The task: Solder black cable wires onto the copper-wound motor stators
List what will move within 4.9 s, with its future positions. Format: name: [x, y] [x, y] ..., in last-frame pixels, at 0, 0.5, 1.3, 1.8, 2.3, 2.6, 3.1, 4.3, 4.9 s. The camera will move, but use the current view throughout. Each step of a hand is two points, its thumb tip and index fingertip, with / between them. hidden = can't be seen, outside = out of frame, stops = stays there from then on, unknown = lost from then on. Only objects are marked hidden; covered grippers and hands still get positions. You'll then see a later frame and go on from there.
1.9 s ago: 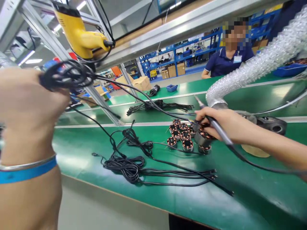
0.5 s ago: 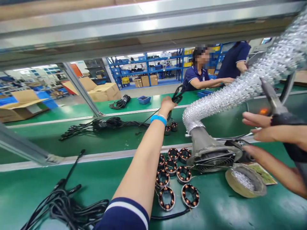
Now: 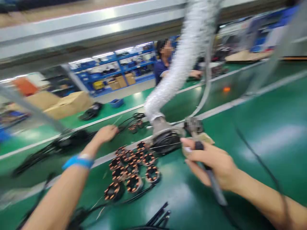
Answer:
soldering iron: [205, 163] [198, 177] [188, 197] [188, 197] [190, 198] [190, 200] [192, 199] [193, 198] [196, 192]
copper-wound stator: hidden hidden [176, 202] [179, 208] [180, 205] [180, 206] [182, 204] [185, 206] [186, 198]
thin solder wire: hidden hidden [126, 109] [124, 124] [131, 132] [131, 134] [136, 129] [121, 142] [146, 158]
right hand: [191, 160]/[187, 162] [188, 174]/[184, 179] [182, 206]/[175, 196] [188, 212]/[176, 201] [186, 211]/[177, 200] [187, 211]/[177, 200] [188, 210]/[178, 198] [191, 210]/[179, 198] [195, 205]/[182, 188]

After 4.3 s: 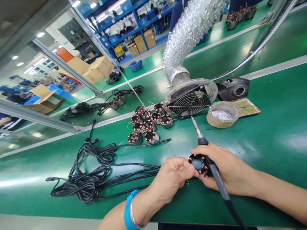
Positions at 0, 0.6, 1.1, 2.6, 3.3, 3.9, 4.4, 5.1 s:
soldering iron: [210, 161] [216, 156] [218, 151] [202, 155] [191, 167] [208, 157] [255, 165] [241, 156]
copper-wound stator: [198, 164] [203, 157] [203, 163] [192, 156] [194, 157] [195, 158] [202, 158] [202, 158]
black power cable: [103, 152] [103, 153] [101, 164] [108, 163] stops
thin solder wire: [134, 93] [162, 117] [183, 86] [138, 56] [141, 64] [134, 76] [137, 81] [138, 88]
left hand: [201, 167]/[194, 177] [162, 144]/[164, 144] [142, 170]/[141, 162] [179, 155]/[182, 160] [187, 157]/[188, 165] [189, 151]/[182, 157] [187, 148]/[182, 156] [187, 148]/[185, 156]
right hand: [205, 169]/[194, 157] [211, 167]/[199, 149] [197, 158]/[193, 142] [186, 156]/[184, 147] [184, 160]/[174, 160] [194, 149]/[187, 145] [226, 155]/[210, 142] [219, 151]/[210, 149]

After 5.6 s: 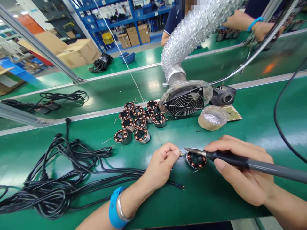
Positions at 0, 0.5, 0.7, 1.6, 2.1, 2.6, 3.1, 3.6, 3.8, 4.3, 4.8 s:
soldering iron: [237, 161] [234, 166] [230, 178] [234, 182] [210, 165] [208, 164] [207, 159] [253, 168] [249, 167] [245, 177] [255, 174]
thin solder wire: [134, 83] [135, 85] [135, 86] [135, 87] [141, 85] [133, 83] [128, 83] [127, 82] [127, 83] [130, 85] [130, 85]
left hand: [181, 149]/[177, 158] [181, 150]/[179, 157] [180, 150]/[179, 157] [182, 150]/[179, 157] [184, 154]/[180, 163] [182, 154]/[177, 161] [181, 153]/[178, 160] [182, 156]/[180, 163] stops
right hand: [217, 156]/[208, 153] [214, 162]/[204, 157] [215, 170]/[203, 165] [217, 172]/[204, 166] [191, 154]/[182, 150] [192, 157]/[184, 154] [194, 152]/[185, 146] [227, 161]/[217, 160] [224, 161]/[216, 162] [222, 169]/[210, 168] [232, 166]/[220, 159]

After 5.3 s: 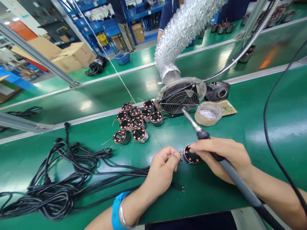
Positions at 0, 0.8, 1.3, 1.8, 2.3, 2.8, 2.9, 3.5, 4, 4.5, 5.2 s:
soldering iron: [218, 157] [200, 167] [201, 161] [208, 154] [198, 157] [227, 168] [235, 168] [231, 172] [227, 189] [239, 142] [197, 157]
copper-wound stator: [192, 154] [191, 163] [191, 158] [190, 154] [185, 150] stops
thin solder wire: [125, 86] [124, 85] [128, 84] [127, 83] [125, 85] [128, 88] [129, 89] [132, 90] [132, 90] [132, 90] [129, 83]
left hand: [180, 153]/[177, 162] [180, 152]/[175, 165] [184, 153]/[177, 164] [182, 152]/[175, 164] [178, 149]/[176, 160] [179, 150]/[173, 160] [179, 150]/[172, 160] [178, 151]/[172, 161] [177, 151]/[172, 161] [177, 152]/[172, 161] [178, 152]/[172, 155]
right hand: [196, 151]/[191, 149] [190, 161]/[179, 160] [191, 158]/[182, 156] [193, 161]/[186, 151] [185, 152]/[179, 150] [208, 161]/[196, 147] [215, 163]/[203, 154] [214, 166]/[204, 161] [213, 179]/[199, 173] [221, 135]/[217, 124] [186, 152]/[178, 150]

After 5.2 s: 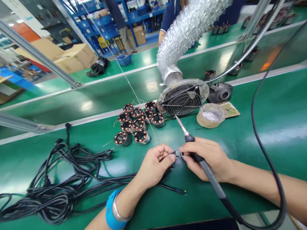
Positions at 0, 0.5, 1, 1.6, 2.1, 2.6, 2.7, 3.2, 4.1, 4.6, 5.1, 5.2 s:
soldering iron: [200, 160] [204, 156] [198, 153] [198, 152] [197, 158] [209, 156] [207, 155] [200, 154] stops
copper-wound stator: [190, 153] [189, 151] [190, 152] [190, 155] [189, 157] [206, 189] stops
copper-wound stator: [141, 137] [141, 137] [141, 137] [141, 137] [141, 137] [148, 138] [166, 142] [186, 153] [187, 154] [187, 154] [187, 155] [186, 156]
thin solder wire: [130, 84] [124, 86] [130, 89] [132, 89] [141, 82] [132, 86] [153, 102] [132, 90] [130, 89] [144, 87] [151, 114] [148, 113]
left hand: [180, 154]/[174, 158] [175, 150]/[173, 156] [180, 153]/[179, 157] [178, 156]/[180, 162] [176, 173]/[186, 166] [150, 142]/[155, 139] [160, 147]/[167, 141] [171, 146]/[170, 152] [175, 156]/[171, 160] [185, 150]/[177, 160] [189, 162]/[190, 170] [173, 176]/[174, 182]
right hand: [188, 154]/[181, 153] [189, 153]/[184, 150] [185, 152]/[178, 145] [185, 154]/[178, 145] [188, 152]/[181, 151] [192, 160]/[189, 151] [190, 159]/[188, 148] [187, 161]/[183, 148] stops

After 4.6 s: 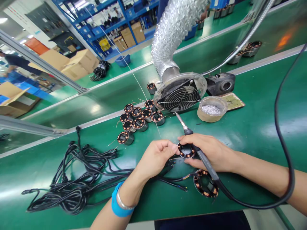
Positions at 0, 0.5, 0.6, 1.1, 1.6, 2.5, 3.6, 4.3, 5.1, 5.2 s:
soldering iron: [199, 152] [200, 150] [200, 151] [200, 153] [199, 150] [200, 151] [190, 144] [200, 138] [200, 137] [207, 134]
copper-wound stator: [187, 150] [185, 152] [185, 153] [185, 153] [186, 152] [193, 150] [182, 143] [186, 141] stops
black power cable: [70, 195] [70, 195] [70, 195] [70, 197] [66, 192] [53, 206] [63, 189] [69, 187] [71, 183] [72, 184]
thin solder wire: [139, 86] [149, 113] [145, 112] [99, 96] [44, 122] [148, 97] [148, 86] [129, 89] [130, 81] [128, 83]
left hand: [183, 147]/[177, 156] [187, 158]/[190, 167] [172, 172]/[174, 178] [134, 176]/[134, 172] outside [158, 151]/[165, 147] [171, 136]/[170, 148] [176, 143]/[173, 149] [176, 134]/[172, 141] [174, 134]/[173, 140]
right hand: [188, 157]/[182, 145] [189, 158]/[181, 146] [188, 157]/[182, 145] [188, 158]/[181, 145] [188, 158]/[182, 145] [183, 147]/[181, 146] [176, 146]/[173, 139] [183, 135]/[176, 132] [185, 131]/[180, 130] [191, 129]/[182, 123]

